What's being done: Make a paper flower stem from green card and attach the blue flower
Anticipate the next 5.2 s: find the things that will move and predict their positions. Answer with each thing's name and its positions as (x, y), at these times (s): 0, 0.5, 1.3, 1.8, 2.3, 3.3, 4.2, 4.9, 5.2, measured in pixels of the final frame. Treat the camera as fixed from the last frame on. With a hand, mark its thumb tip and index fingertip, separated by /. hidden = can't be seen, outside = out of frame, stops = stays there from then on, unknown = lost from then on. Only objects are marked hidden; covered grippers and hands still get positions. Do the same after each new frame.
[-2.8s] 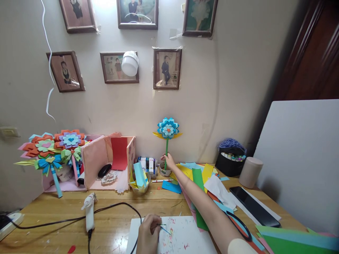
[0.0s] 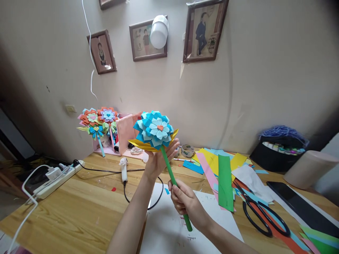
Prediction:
blue paper flower with green stem: (158, 140) (159, 138) (206, 116) (191, 118) stops
left hand: (147, 146)/(172, 138) (146, 145)/(170, 139) (160, 140)/(174, 139) (157, 139)/(170, 137) (157, 139)/(170, 138) (163, 141)/(177, 143) (157, 140)/(169, 137) (159, 139)/(171, 136) (155, 137)/(167, 134)
right hand: (172, 184)/(171, 192) (174, 183)/(171, 190) (192, 135)/(192, 136) (187, 140)/(186, 141) (187, 142)/(184, 143) (183, 147)/(182, 149) (182, 155)/(179, 158) (181, 153)/(183, 158) (181, 150)/(182, 153)

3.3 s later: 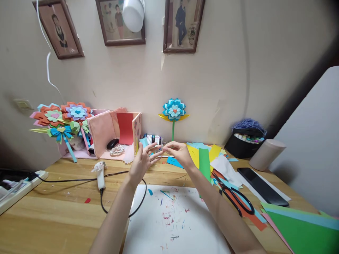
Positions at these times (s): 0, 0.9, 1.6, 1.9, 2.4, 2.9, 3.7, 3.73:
left hand: (142, 142)/(158, 142) (134, 141)/(149, 137) (136, 141)/(151, 135) (131, 139)/(146, 134) (103, 139)/(117, 134) (117, 141)/(121, 138) (143, 152)/(145, 153) (143, 152)/(145, 153)
right hand: (165, 147)/(164, 149) (164, 156)/(161, 159) (162, 154)/(164, 159) (163, 149)/(164, 152) (145, 145)/(147, 149) (143, 150)/(145, 150) (146, 149)/(145, 145) (146, 149)/(145, 145)

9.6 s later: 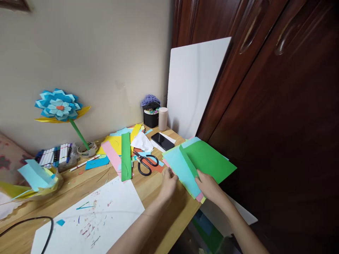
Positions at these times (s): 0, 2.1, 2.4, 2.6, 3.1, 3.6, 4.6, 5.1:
pale yellow paper sheet: hidden (186, 175) (186, 175) (186, 175) (188, 174) (187, 172) (192, 170) (191, 173)
left hand: (178, 175)/(176, 166) (173, 171)/(169, 161) (173, 168)/(169, 159) (171, 166)/(167, 159) (171, 158)/(171, 159) (180, 160)/(180, 161) (187, 163)/(190, 167) (189, 161)/(188, 165)
right hand: (196, 176)/(194, 171) (196, 171)/(201, 181) (196, 171)/(201, 181) (197, 171)/(203, 181) (196, 171)/(203, 181) (195, 173)/(189, 162) (193, 175)/(186, 164) (196, 171)/(186, 163)

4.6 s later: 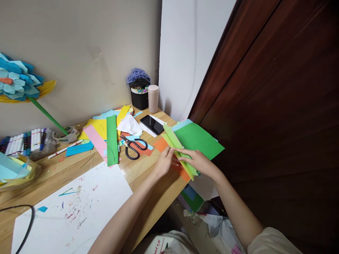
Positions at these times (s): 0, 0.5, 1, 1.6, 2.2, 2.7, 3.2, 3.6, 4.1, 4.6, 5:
pale yellow paper sheet: (179, 155) (177, 159) (174, 167) (85, 186) (80, 190) (80, 190) (80, 190) (80, 190) (80, 190) (73, 224) hidden
pink paper sheet: hidden hidden hidden hidden (164, 157) (167, 158) (169, 157) (170, 158) (75, 234) (88, 164) (107, 146)
green-topped stack of coloured sheets: (197, 143) (197, 141) (196, 140) (193, 144) (192, 144) (192, 144) (192, 144) (195, 143) (187, 145) stops
left hand: (175, 147)/(179, 151) (177, 146)/(176, 149) (171, 151)/(172, 153) (58, 189)/(55, 189) (160, 156)/(164, 153) (165, 160)/(168, 160) (170, 155)/(167, 148) (167, 159)/(169, 158) outside (52, 192)/(58, 189) (86, 156)/(87, 157)
right hand: (180, 159)/(174, 147) (184, 155)/(175, 147) (186, 153)/(173, 145) (172, 164)/(164, 154) (175, 162)/(171, 155) (175, 161)/(171, 154) (179, 160)/(173, 152) (182, 156)/(177, 148) (143, 157)/(144, 152) (144, 136)/(148, 136) (207, 118)/(214, 116)

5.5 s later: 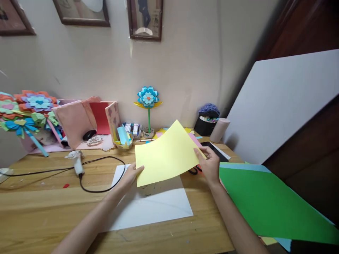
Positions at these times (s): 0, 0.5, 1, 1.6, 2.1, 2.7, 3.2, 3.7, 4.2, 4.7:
pale yellow paper sheet: (168, 157) (146, 166) (132, 162) (136, 174) (138, 171) (138, 171) (138, 172) (141, 173) (142, 177) (142, 178)
left hand: (147, 166)/(148, 162) (142, 171)/(146, 169) (138, 166)/(144, 165) (136, 165)/(140, 164) (135, 165)/(140, 162) (134, 165)/(139, 162) (134, 165)/(137, 164) (135, 167)/(137, 168) (134, 168)/(137, 168) (136, 168)/(140, 166)
right hand: (196, 150)/(195, 148) (151, 188)/(138, 178) (152, 165)/(157, 152) (149, 169)/(149, 163) (148, 169)/(149, 165) (148, 169)/(150, 164) (152, 164)/(149, 164) (155, 162)/(152, 162) (158, 159)/(157, 162) (163, 154)/(162, 161)

